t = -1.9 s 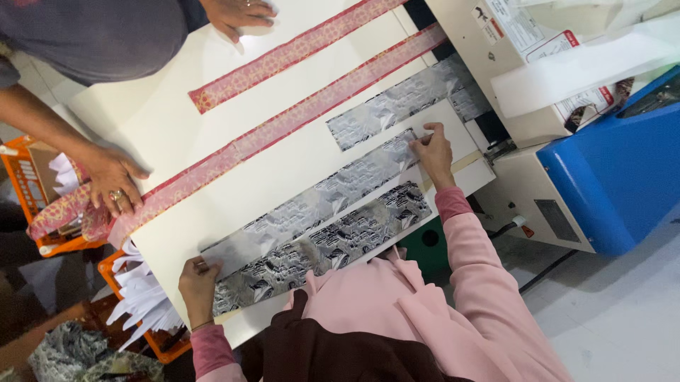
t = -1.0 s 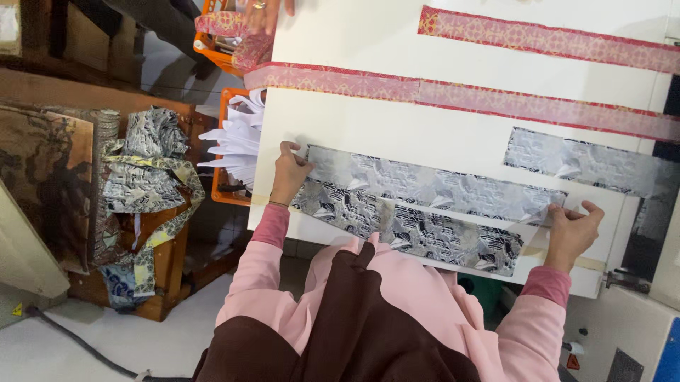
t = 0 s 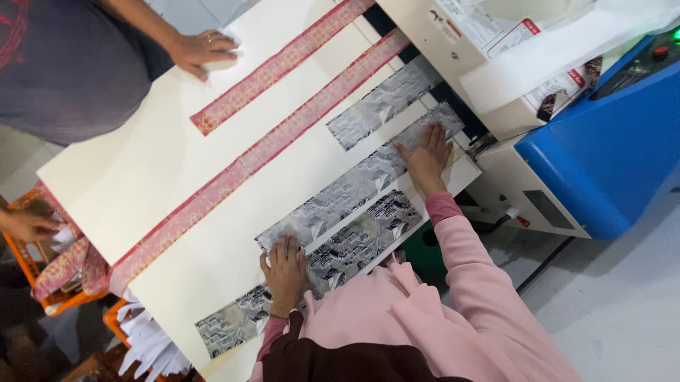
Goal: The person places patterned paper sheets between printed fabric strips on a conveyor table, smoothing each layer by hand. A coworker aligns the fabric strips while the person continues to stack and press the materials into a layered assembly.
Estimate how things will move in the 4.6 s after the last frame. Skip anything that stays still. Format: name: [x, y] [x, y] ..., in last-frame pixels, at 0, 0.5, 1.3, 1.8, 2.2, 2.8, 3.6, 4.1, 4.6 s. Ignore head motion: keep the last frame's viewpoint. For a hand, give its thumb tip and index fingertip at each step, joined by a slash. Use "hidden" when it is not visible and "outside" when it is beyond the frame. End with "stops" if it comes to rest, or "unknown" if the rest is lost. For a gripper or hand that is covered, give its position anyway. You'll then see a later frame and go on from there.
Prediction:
grey patterned fabric strip: [361, 180] [371, 174] [376, 153] stops
translucent white backing strip: [361, 180] [372, 173] [376, 153] stops
grey patterned fabric strip: hidden hidden hidden [370, 231] [365, 244] [293, 267] [261, 212] [249, 215] [244, 201]
left hand: [303, 251]/[292, 235] [317, 242]/[305, 225] [359, 236]/[354, 220] [359, 232]/[361, 223] [369, 251]/[369, 245] [309, 279]/[307, 252] [203, 274]/[204, 270] [214, 247]/[191, 237] [424, 90]/[411, 73]
right hand: [394, 144]/[433, 121] [407, 134]/[448, 116] [433, 168]/[439, 158] [387, 229]/[374, 205] [398, 243]/[382, 221] [325, 265]/[325, 240] [334, 134]/[336, 124] [329, 138]/[333, 115] [371, 215]/[379, 200]

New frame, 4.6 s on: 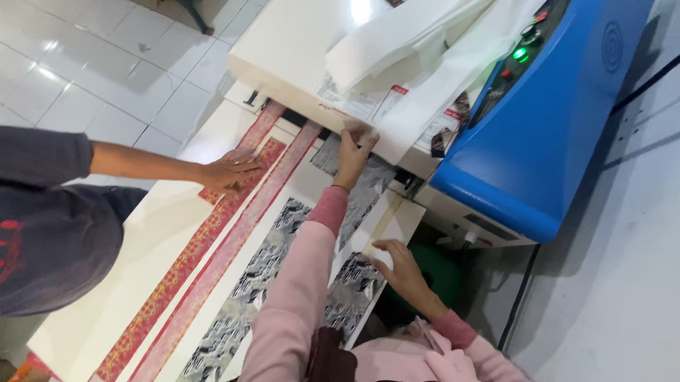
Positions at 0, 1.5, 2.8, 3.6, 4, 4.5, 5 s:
translucent white backing strip: [446, 80] [416, 90] [382, 143] [243, 287] [245, 292] [245, 290] [239, 274]
left hand: [379, 134]/[363, 124] [283, 193]/[276, 181] [373, 195]/[371, 198] outside [210, 381]/outside outside [203, 366]/[201, 374]
right hand: [373, 263]/[375, 245] [420, 131]/[414, 121] [439, 87]/[434, 78] [318, 173]/[321, 173] [319, 184]/[320, 174] [324, 181]/[325, 165] [318, 172]/[318, 153]

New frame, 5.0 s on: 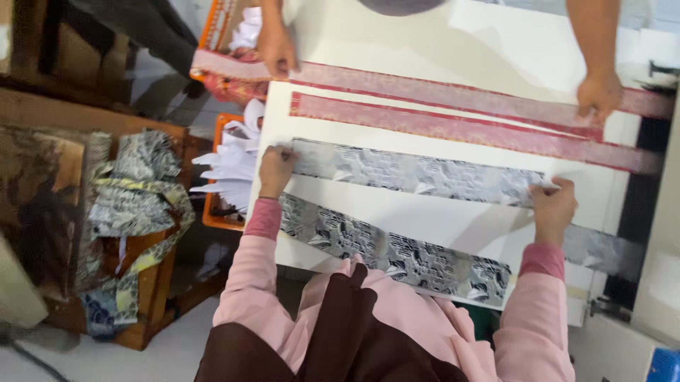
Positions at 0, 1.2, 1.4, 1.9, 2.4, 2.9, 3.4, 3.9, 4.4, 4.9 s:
grey patterned fabric strip: [418, 173] [461, 190] [497, 197] [515, 204] [537, 207] stops
translucent white backing strip: [418, 173] [456, 188] [492, 195] [511, 203] [537, 207] stops
grey patterned fabric strip: hidden hidden hidden hidden hidden [380, 255] [396, 252] [388, 248] [400, 213] [428, 221]
left hand: [298, 153]/[290, 153] [353, 203]/[349, 177] [376, 211]/[376, 182] [397, 217]/[402, 189] [381, 255]/[380, 246] [388, 246]/[388, 241] [399, 243]/[397, 236] [306, 209]/[306, 201] [290, 177]/[288, 172] [562, 272]/[578, 256]
right hand: [530, 183]/[556, 175] [494, 185]/[541, 191] [527, 189]/[576, 200] [554, 194]/[605, 210] [448, 238]/[460, 226] [401, 264]/[407, 244] [429, 275]/[436, 254] [504, 279]/[515, 273] [533, 247]/[548, 244] [484, 276]/[496, 271]

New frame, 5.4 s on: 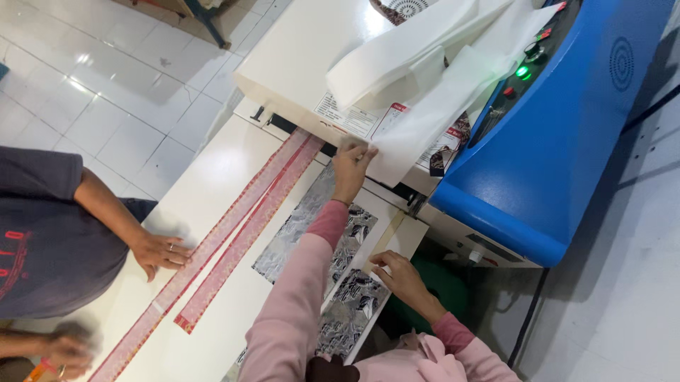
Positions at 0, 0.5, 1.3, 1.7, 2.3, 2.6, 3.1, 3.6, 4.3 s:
grey patterned fabric strip: [345, 246] [345, 246] [345, 246] [345, 246] [345, 246] [345, 246] [345, 246] [295, 302] [319, 267]
translucent white backing strip: [446, 101] [410, 139] [285, 306] [290, 309] [294, 293] [292, 290] [294, 294] [287, 306] [314, 269]
left hand: [375, 151]/[368, 150] [364, 195]/[362, 194] outside outside outside outside outside outside [297, 354]/[281, 339]
right hand: [373, 269]/[374, 260] [422, 190]/[383, 183] [357, 215]/[358, 211] [360, 213]/[362, 204] [362, 200]/[362, 186] [363, 200]/[361, 186] [365, 200]/[362, 187] [354, 223]/[357, 213] [344, 213]/[373, 186]

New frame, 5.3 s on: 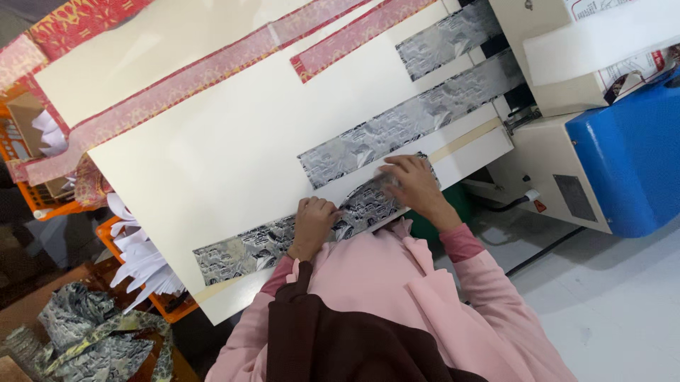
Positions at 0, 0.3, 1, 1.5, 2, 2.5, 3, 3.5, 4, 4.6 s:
grey patterned fabric strip: [351, 212] [348, 215] [313, 157] [287, 140] [287, 131] stops
translucent white backing strip: hidden hidden hidden hidden [679, 11] [665, 26] [533, 97] [330, 121] [288, 140] [292, 131]
left hand: [342, 214]/[333, 212] [340, 216]/[345, 203] [210, 213]/[204, 213] [193, 181]/[175, 172] [521, 65]/[511, 44] [543, 37]/[533, 32] [474, 129]/[453, 120] [219, 193]/[213, 187] [205, 195]/[174, 182] [193, 191]/[160, 188]
right hand: [387, 189]/[382, 169] [368, 213]/[356, 194] [406, 92]/[413, 87] [384, 72]/[397, 45] [434, 157]/[443, 145] [445, 162]/[452, 151] [593, 70]/[572, 55] [435, 57]/[438, 46] [395, 65]/[408, 45] [399, 60]/[413, 38]

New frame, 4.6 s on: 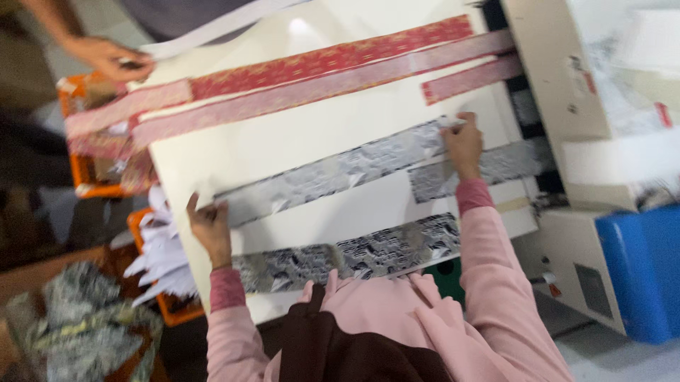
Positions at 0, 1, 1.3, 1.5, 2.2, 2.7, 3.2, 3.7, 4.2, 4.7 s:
grey patterned fabric strip: [335, 172] [335, 172] [335, 172] [337, 165] [397, 154] [421, 146] [430, 148] stops
translucent white backing strip: [335, 172] [341, 160] [342, 160] [338, 165] [396, 154] [420, 146] [430, 148] stops
grey patterned fabric strip: [340, 258] [340, 258] [340, 258] [340, 258] [340, 258] [340, 258] [340, 258] [370, 258] [370, 261] [359, 263]
left hand: [225, 204]/[196, 195] [228, 192]/[201, 181] [228, 195]/[198, 183] [231, 211]/[223, 202] [313, 208]/[305, 191] [343, 199]/[335, 179] [357, 249]/[353, 244] [363, 252]/[363, 246] [369, 251]/[365, 247] [329, 273]/[327, 260]
right hand: [443, 130]/[459, 114] [443, 119]/[461, 103] [443, 122]/[460, 104] [446, 124]/[462, 108] [440, 131]/[483, 117] [470, 121]/[514, 112] [443, 201]/[457, 184] [388, 257]/[382, 237] [390, 257]/[384, 235] [424, 249]/[426, 239]

